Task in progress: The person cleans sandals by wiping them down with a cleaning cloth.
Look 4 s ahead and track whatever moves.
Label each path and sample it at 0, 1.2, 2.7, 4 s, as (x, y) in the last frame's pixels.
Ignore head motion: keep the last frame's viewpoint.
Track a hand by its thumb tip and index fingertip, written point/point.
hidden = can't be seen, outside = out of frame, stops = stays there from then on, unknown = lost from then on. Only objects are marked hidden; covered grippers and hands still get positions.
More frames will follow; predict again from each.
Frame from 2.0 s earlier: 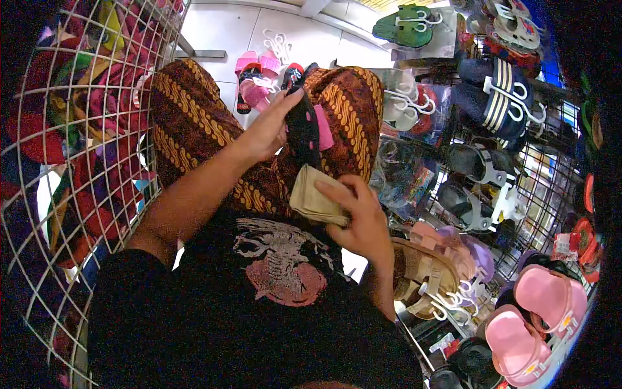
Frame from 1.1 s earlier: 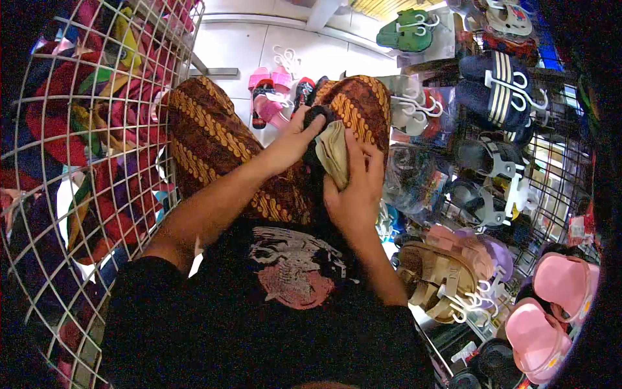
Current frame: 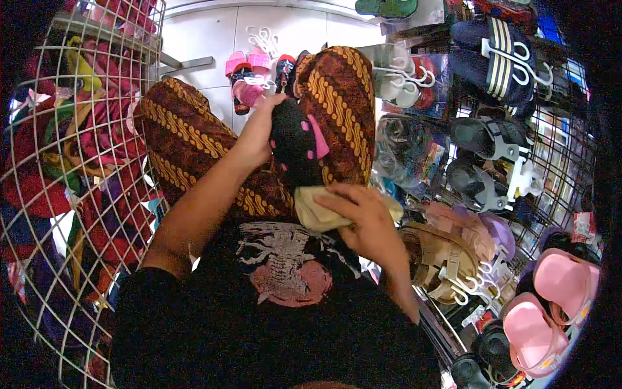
pink slide sandal with black sole: (295, 148) (301, 158) (294, 146) (293, 164)
beige cleaning cloth: (326, 208) (318, 120) (309, 222) (329, 148)
left hand: (280, 93)/(297, 106) (263, 86)/(309, 92) (275, 96)/(310, 111) (284, 104)/(307, 107)
right hand: (347, 225)/(323, 198) (334, 142)/(326, 108) (333, 232)/(312, 213) (349, 171)/(336, 137)

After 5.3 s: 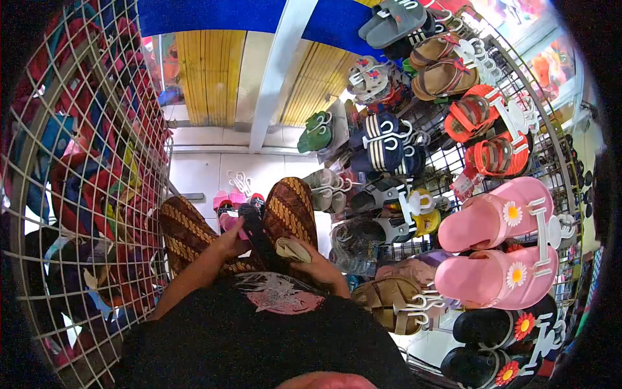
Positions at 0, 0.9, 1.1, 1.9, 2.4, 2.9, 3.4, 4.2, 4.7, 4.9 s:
pink slide sandal with black sole: (256, 234) (254, 215) (247, 236) (247, 231) (252, 232) (251, 228) (252, 233) (248, 224) (256, 226) (255, 223)
beige cleaning cloth: (292, 250) (258, 235) (263, 211) (250, 203) (255, 204) (263, 205) (263, 205) (283, 215) (290, 218) (290, 220)
left hand: (243, 212)/(260, 220) (233, 204)/(259, 218) (231, 203)/(254, 211) (234, 201)/(254, 207) (242, 202)/(261, 210) (242, 200)/(264, 208) (243, 204)/(264, 214) (237, 196)/(261, 203) (246, 213)/(266, 224) (245, 232)/(266, 241)
right hand: (291, 266)/(291, 238) (256, 246)/(250, 221) (253, 225)/(258, 200) (247, 212)/(256, 193) (255, 210)/(262, 191) (260, 214)/(268, 195) (258, 212)/(268, 194) (279, 224)/(293, 203) (286, 232)/(303, 210) (286, 234)/(304, 212)

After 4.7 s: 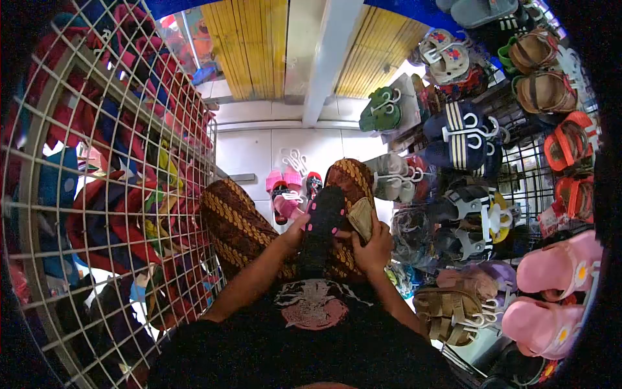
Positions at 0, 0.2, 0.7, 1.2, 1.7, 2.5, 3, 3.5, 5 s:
pink slide sandal with black sole: (322, 228) (325, 233) (297, 168) (279, 147) (292, 150) (287, 157) (286, 156) (292, 157) (276, 138)
beige cleaning cloth: (361, 219) (361, 222) (376, 241) (308, 122) (309, 132) (305, 136) (314, 115) (317, 118) (283, 125)
left hand: (311, 213)/(332, 224) (315, 246)/(337, 252) (310, 198)/(304, 187) (277, 163)/(264, 153) (290, 166)/(277, 148) (291, 170)/(275, 159) (294, 159)/(294, 157) (297, 162)/(295, 159) (275, 134)/(275, 134)
right hand: (356, 234)/(376, 211) (355, 237)/(376, 213) (375, 248)/(394, 232) (311, 133)/(319, 115) (306, 138)/(313, 125) (301, 141)/(306, 136) (308, 117)/(315, 119) (315, 124)/(320, 116) (290, 136)/(293, 123)

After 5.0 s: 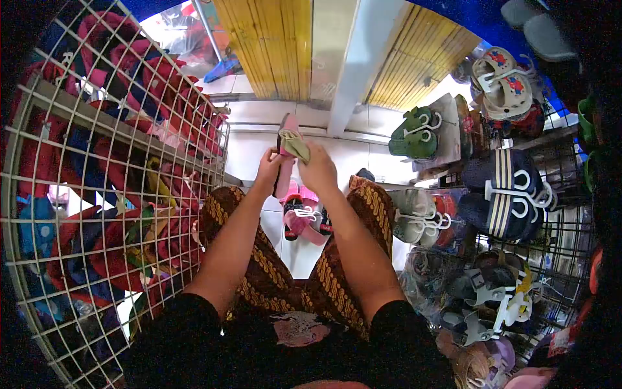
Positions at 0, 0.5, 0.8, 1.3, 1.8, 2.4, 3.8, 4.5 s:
pink slide sandal with black sole: (286, 159) (276, 149) (278, 152) (283, 164) (280, 182) (310, 242) (333, 285) (336, 293)
beige cleaning cloth: (294, 146) (281, 160) (281, 177) (290, 181) (338, 255) (374, 330) (384, 272) (388, 278)
left hand: (285, 153)/(285, 152) (253, 144)/(281, 143) (254, 144)/(287, 146) (261, 149)/(295, 156) (255, 167)/(300, 166) (295, 224)/(339, 228) (364, 255)/(374, 268) (361, 265)/(377, 276)
right hand: (301, 160)/(307, 144) (295, 176)/(285, 152) (291, 194)/(287, 163) (304, 202)/(295, 168) (343, 253)/(322, 240) (383, 328)/(365, 315) (382, 288)/(396, 272) (381, 285)/(403, 273)

